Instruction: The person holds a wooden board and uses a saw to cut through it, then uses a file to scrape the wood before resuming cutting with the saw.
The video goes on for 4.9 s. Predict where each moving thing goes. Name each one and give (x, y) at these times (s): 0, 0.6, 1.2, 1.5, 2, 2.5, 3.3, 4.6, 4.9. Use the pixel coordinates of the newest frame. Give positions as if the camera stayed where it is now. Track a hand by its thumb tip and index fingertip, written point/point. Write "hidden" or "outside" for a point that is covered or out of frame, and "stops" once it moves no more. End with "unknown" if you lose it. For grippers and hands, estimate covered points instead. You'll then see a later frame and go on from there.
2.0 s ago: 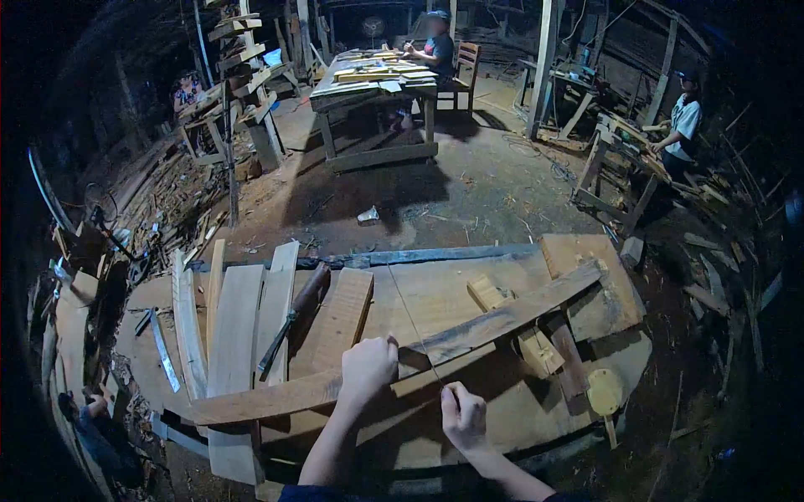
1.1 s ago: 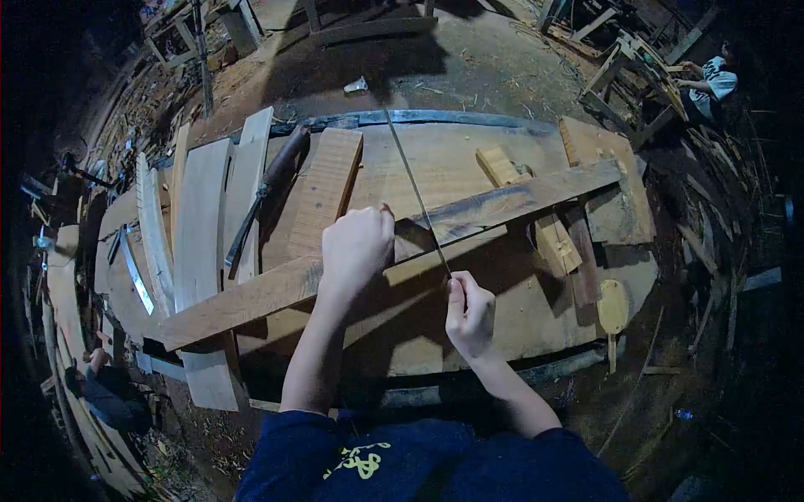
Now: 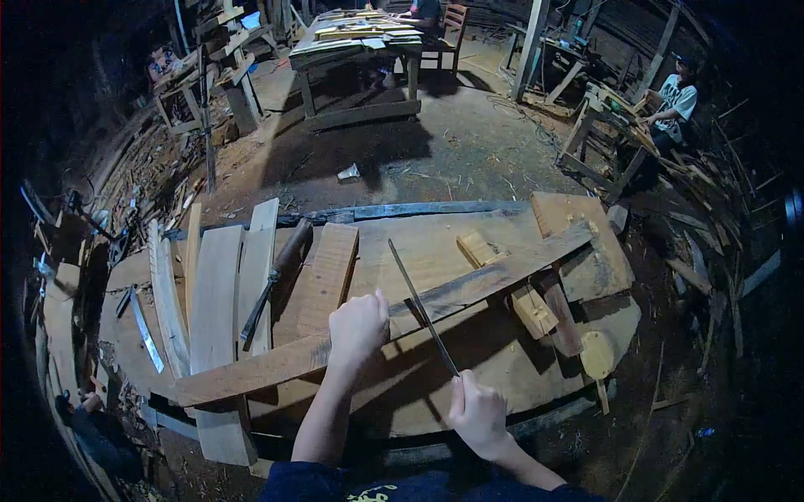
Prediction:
thin metal saw blade: (425, 314) (415, 300) (425, 318) (413, 297) (414, 300) (414, 300) (442, 286) (420, 313) (416, 314)
left hand: (380, 293)/(371, 318) (381, 294)/(371, 317) (381, 292)/(370, 318) (382, 293)/(370, 318) (379, 294)/(371, 316) (379, 295)/(371, 318) (381, 293)/(372, 318) (400, 343)/(375, 319) (400, 343)/(371, 324)
right hand: (455, 381)/(462, 390) (442, 364)/(450, 371) (454, 384)/(462, 391) (444, 359)/(451, 367) (444, 358)/(453, 368) (444, 357)/(452, 367) (474, 356)/(461, 368) (456, 382)/(458, 373) (455, 381)/(456, 373)

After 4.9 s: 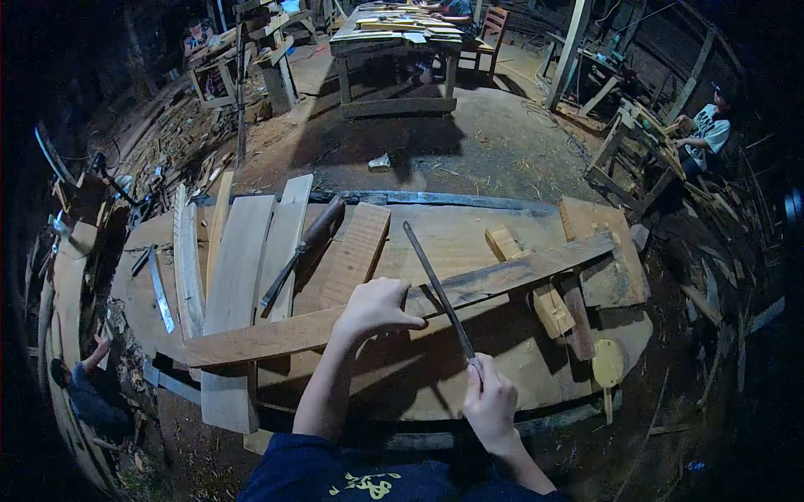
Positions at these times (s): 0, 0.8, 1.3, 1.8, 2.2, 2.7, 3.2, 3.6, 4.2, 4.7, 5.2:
long wooden board: (423, 301) (424, 301) (423, 302) (424, 300) (422, 300) (421, 299) (406, 325) (406, 325) (406, 325) (407, 308) (403, 307)
thin metal saw blade: (442, 296) (448, 299) (442, 292) (446, 298) (450, 310) (444, 292) (444, 276) (458, 291) (458, 300) (450, 304) (442, 295)
left hand: (422, 324)/(395, 303) (422, 324)/(397, 301) (422, 324)/(399, 300) (420, 323)/(396, 305) (419, 321)/(396, 302) (420, 323)/(395, 305) (452, 412)/(442, 370) outside (393, 275)/(386, 267) (396, 282)/(385, 295) (396, 282)/(387, 289)
right hand: (473, 367)/(474, 359) (470, 373)/(473, 365) (466, 366)/(473, 358) (472, 376)/(476, 364) (474, 388)/(478, 387) (468, 367)/(474, 370) (469, 359)/(468, 356) (479, 373)/(473, 370) (489, 367)/(486, 373) (469, 378)/(473, 374) (466, 365)/(472, 367)

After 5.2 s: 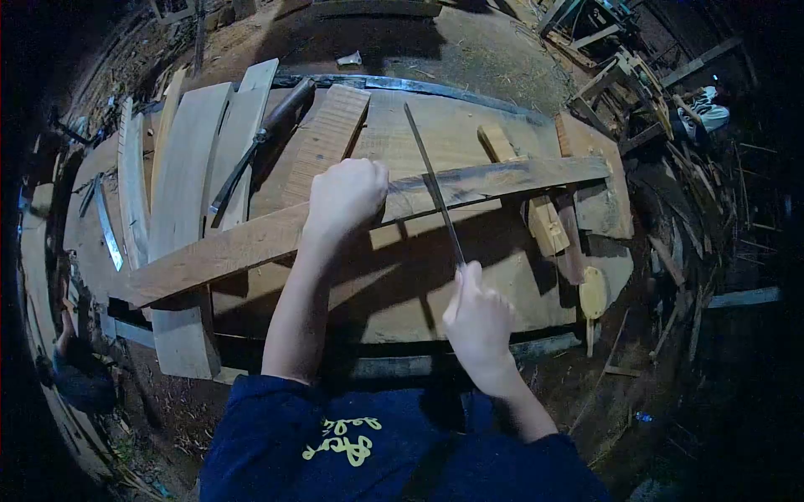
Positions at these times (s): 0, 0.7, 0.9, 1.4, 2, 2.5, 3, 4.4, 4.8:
thin metal saw blade: (436, 191) (433, 176) (441, 200) (433, 170) (450, 225) (448, 222) (442, 204) (467, 210) (565, 33)
right hand: (462, 279)/(468, 281) (454, 263)/(459, 266) (465, 292)/(471, 295) (451, 260)/(456, 265) (471, 313)/(478, 318) (469, 318)/(473, 320) (463, 303)/(469, 304) (511, 285)/(516, 279) (594, 91)/(586, 89)

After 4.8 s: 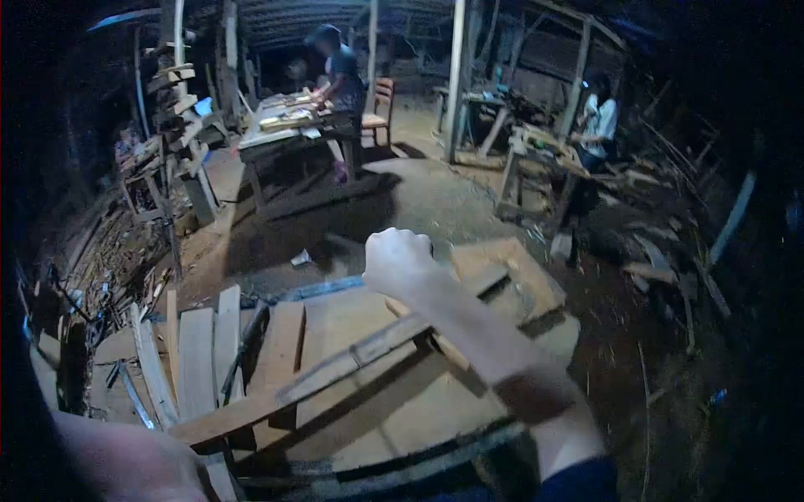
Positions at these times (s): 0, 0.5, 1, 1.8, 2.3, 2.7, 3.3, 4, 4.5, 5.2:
thin metal saw blade: (349, 245) (368, 150) (420, 245) (371, 320) (380, 355) (375, 354) (388, 359) (395, 362) (390, 361) (362, 366)
left hand: (195, 491)/(161, 472) (150, 484)/(107, 464) unknown
right hand: (378, 269)/(381, 265) (376, 180)/(383, 161) (477, 306)/(483, 302) (423, 370)/(429, 375) (421, 409)/(424, 413) (417, 409)/(421, 415) (423, 412)/(426, 419) (427, 414)/(430, 422) (426, 415)/(428, 422) (396, 417)/(402, 419)

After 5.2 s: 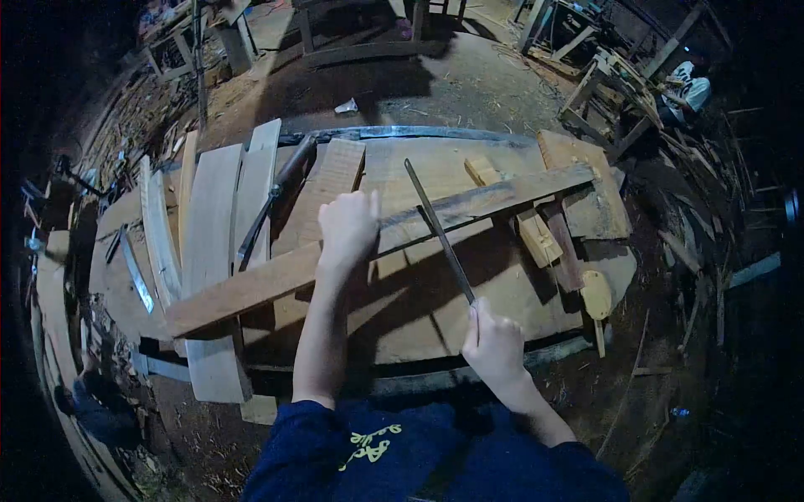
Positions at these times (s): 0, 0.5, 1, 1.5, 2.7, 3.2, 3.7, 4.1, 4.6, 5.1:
long wooden board: (402, 228) (403, 227) (401, 227) (400, 229) (403, 208) stops
thin metal saw blade: (442, 236) (436, 232) (421, 205) (425, 204) (439, 202) (439, 201) (436, 203) (435, 205) (440, 230) (442, 238)
left hand: (373, 192)/(360, 211) (380, 202)/(370, 220) (382, 201)/(371, 219) (384, 200)/(372, 221) (393, 217)/(384, 207) (389, 224)/(387, 208) (391, 225)/(389, 210) (390, 223)/(385, 211) (389, 220)/(382, 209) (395, 228)/(384, 214)
right hand: (471, 312)/(477, 315) (465, 310)/(472, 312) (453, 286)/(458, 285) (450, 282)/(457, 286) (457, 284)/(459, 287) (454, 278)/(459, 283) (449, 284)/(455, 286) (442, 296)/(447, 294) (449, 315)/(453, 321) (441, 286)/(445, 279)

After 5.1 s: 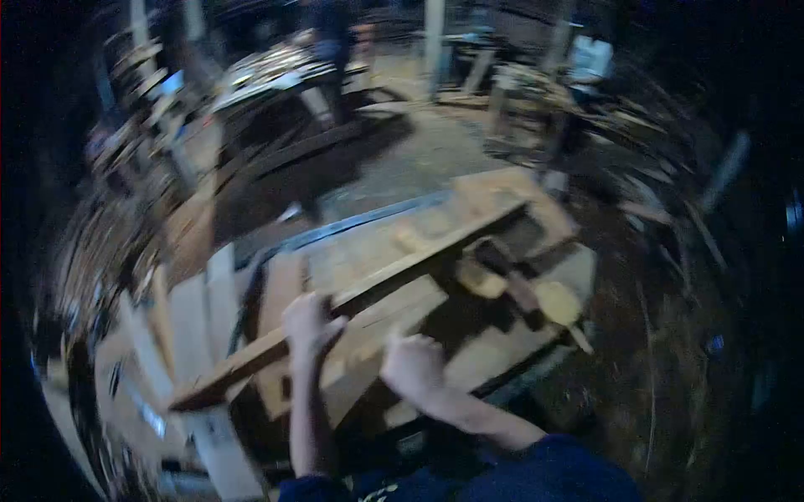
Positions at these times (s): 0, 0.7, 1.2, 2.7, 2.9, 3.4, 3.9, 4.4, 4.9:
long wooden board: (345, 301) (358, 290) (338, 300) (348, 307) (345, 306) (354, 311) stops
thin metal saw blade: (382, 316) (388, 326) hidden (370, 294) (372, 297) (371, 298) (407, 276) (390, 296) (410, 284)
left hand: (342, 320)/(330, 311) (324, 316)/(320, 290) (339, 316)/(329, 295) (341, 316)/(332, 314) (339, 321)/(330, 301) (352, 301)/(334, 318) (366, 336)/(350, 301) (356, 333)/(346, 309) (351, 328)/(347, 308)
right hand: (396, 356)/(398, 349) (423, 402)/(427, 384) (411, 376)/(418, 370) (402, 363)/(408, 364) (405, 360)/(409, 361) (409, 353)/(413, 355) (431, 344)/(432, 348) (424, 361)/(426, 362) (431, 358)/(430, 360)

